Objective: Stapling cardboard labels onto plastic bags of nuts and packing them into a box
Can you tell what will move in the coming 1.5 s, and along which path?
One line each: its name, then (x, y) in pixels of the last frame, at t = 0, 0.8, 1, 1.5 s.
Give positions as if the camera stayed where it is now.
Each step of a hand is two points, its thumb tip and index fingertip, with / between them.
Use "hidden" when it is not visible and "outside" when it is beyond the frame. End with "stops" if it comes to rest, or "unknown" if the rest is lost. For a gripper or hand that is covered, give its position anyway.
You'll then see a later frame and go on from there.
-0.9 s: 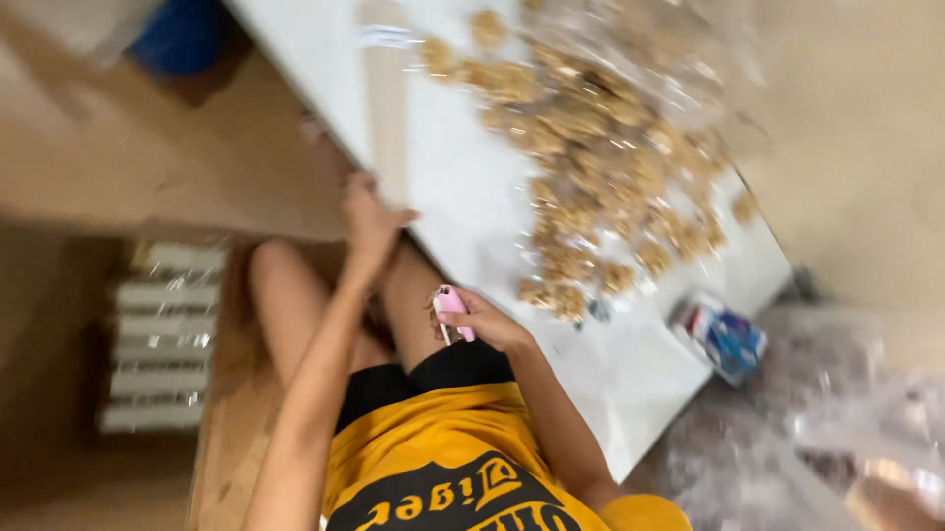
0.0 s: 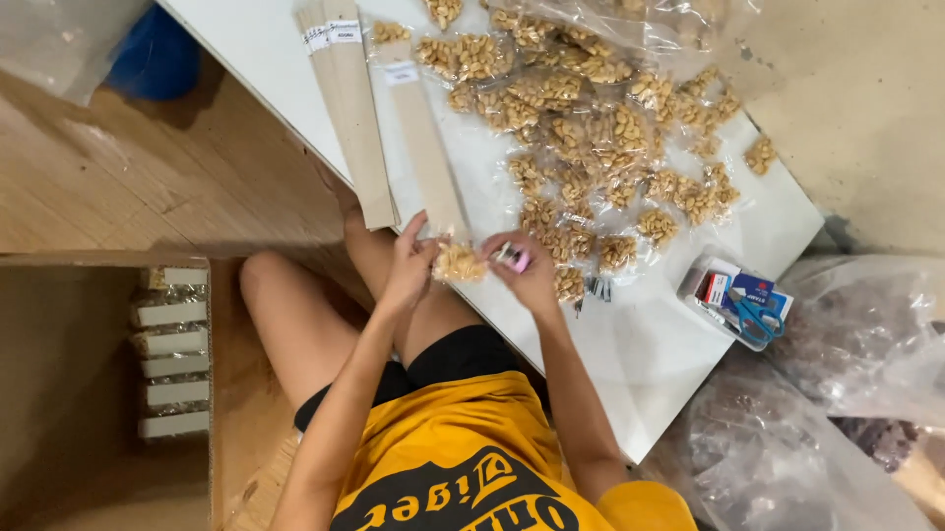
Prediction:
pink stapler: (511, 258) (481, 213) (478, 190) (515, 205)
cardboard label strip: (424, 145) (443, 127) (416, 121) (381, 158)
left hand: (436, 245)/(423, 214) (458, 256)/(434, 211) (455, 252)/(430, 211) (438, 237)/(435, 243)
right hand: (480, 263)/(486, 250) (455, 191)/(475, 185) (452, 177)/(465, 187) (515, 201)/(514, 189)

